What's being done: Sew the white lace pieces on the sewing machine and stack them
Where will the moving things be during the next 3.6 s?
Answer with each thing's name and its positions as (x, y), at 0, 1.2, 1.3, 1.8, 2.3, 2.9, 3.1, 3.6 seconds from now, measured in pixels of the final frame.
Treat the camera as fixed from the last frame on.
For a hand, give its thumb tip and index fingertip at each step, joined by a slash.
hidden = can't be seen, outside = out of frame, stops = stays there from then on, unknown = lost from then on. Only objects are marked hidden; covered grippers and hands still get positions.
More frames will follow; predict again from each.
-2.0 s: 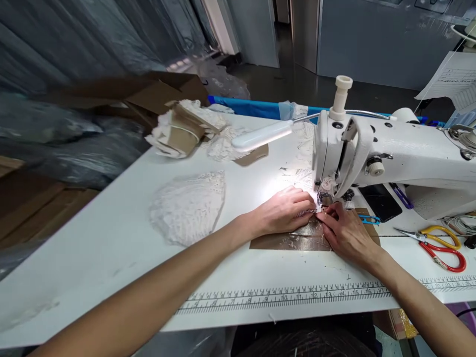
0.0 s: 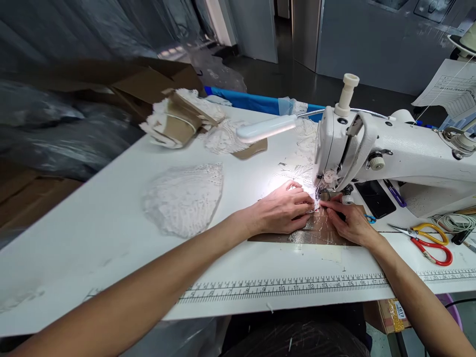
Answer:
white lace piece: (296, 198) (295, 196) (295, 196) (294, 194) (294, 193) (283, 185) (284, 201) hidden
left hand: (310, 213)/(311, 215) (307, 215)/(308, 211) (307, 215)/(309, 211) (307, 215)/(310, 205) (306, 213)/(312, 199) (294, 197)/(293, 203) (297, 189)/(301, 196) unknown
right hand: (328, 210)/(316, 204) (319, 214)/(312, 203) (319, 214)/(312, 203) (332, 198)/(327, 206) (336, 198)/(334, 206) (342, 197)/(338, 200) (338, 201)/(333, 206) (335, 207)/(328, 215)

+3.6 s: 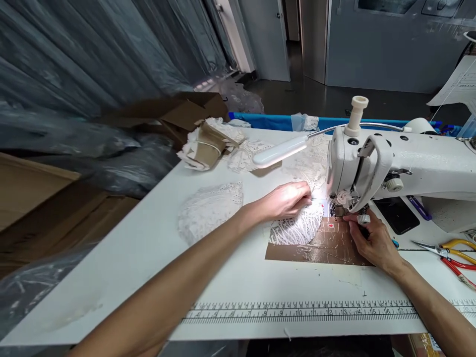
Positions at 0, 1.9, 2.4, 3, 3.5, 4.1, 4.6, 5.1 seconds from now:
white lace piece: hidden (298, 225) (301, 228) (297, 234) (300, 237) stops
blue thread snips: (394, 243) (394, 243) (394, 243) (376, 243) (362, 242) (338, 225) (334, 222) (335, 222)

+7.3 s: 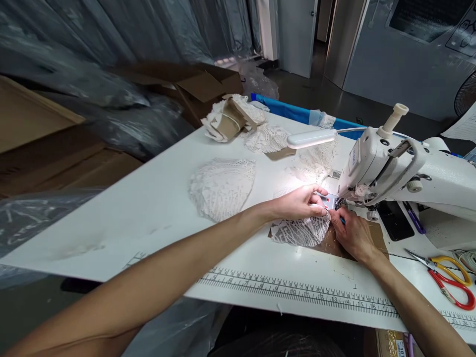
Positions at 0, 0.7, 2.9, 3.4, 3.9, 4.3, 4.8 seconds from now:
white lace piece: (300, 228) (301, 227) (326, 157) stops
white lace piece: (222, 187) (222, 187) (228, 190) (289, 242) (296, 245) (312, 271) (312, 237)
blue thread snips: (340, 218) (341, 219) (386, 255) stops
left hand: (330, 214)/(329, 198) (329, 216)/(329, 200) (232, 187)/(225, 194) (293, 211)/(294, 215) (298, 216)/(291, 222) (332, 248)/(333, 251) (322, 226)/(326, 225)

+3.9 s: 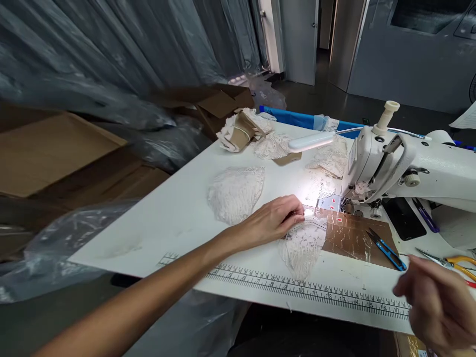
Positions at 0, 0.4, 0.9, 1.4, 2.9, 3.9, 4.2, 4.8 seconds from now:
white lace piece: (303, 244) (319, 268) (320, 236) (321, 221) stops
left hand: (304, 215)/(297, 223) (334, 245)/(337, 248) (328, 225)/(332, 224) (333, 233)/(338, 216) (335, 227)/(335, 233) (335, 231)/(337, 233) (334, 226)/(337, 227) (334, 227)/(337, 220)
right hand: (405, 272)/(392, 259) (332, 260)/(330, 259) (338, 232)/(336, 229) (345, 231)/(344, 227) (347, 230)/(334, 218) (348, 238)/(334, 236) stops

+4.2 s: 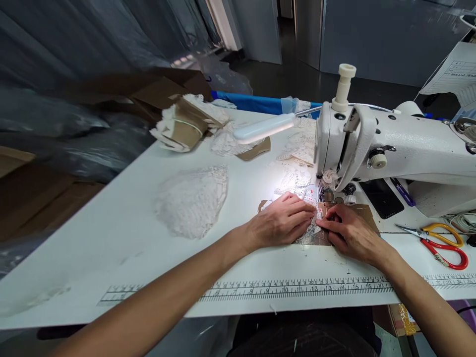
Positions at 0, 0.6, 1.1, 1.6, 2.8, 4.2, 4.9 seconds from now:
white lace piece: (295, 215) (295, 215) (296, 209) (296, 206) (297, 203) (297, 201) (297, 198)
left hand: (312, 219)/(316, 219) (312, 220)/(316, 212) (314, 212)/(313, 207) (310, 212)/(315, 205) (311, 210)/(315, 206) (309, 207)/(312, 211) (314, 206)/(312, 208)
right hand: (330, 229)/(315, 227) (328, 230)/(315, 227) (328, 227)/(314, 218) (329, 222)/(318, 214) (330, 225)/(314, 213) (329, 222)/(316, 213) (327, 217)/(317, 202)

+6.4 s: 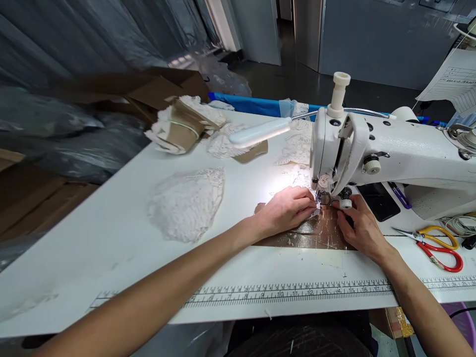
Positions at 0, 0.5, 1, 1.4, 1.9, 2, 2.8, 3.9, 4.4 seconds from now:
left hand: (315, 206)/(313, 210) (313, 213)/(310, 215) (311, 214)/(310, 218) (310, 215)/(309, 218) (310, 218)/(308, 218) (309, 219)/(307, 219) (310, 216)/(308, 212) (309, 215)/(305, 209) (307, 205)/(313, 199)
right hand: (340, 211)/(330, 209) (342, 210)/(333, 214) (334, 208)/(324, 204) (324, 218)/(314, 209) (325, 221)/(315, 213) (325, 220)/(315, 213) (338, 211)/(329, 205) (341, 199)/(339, 209) (346, 200)/(342, 203)

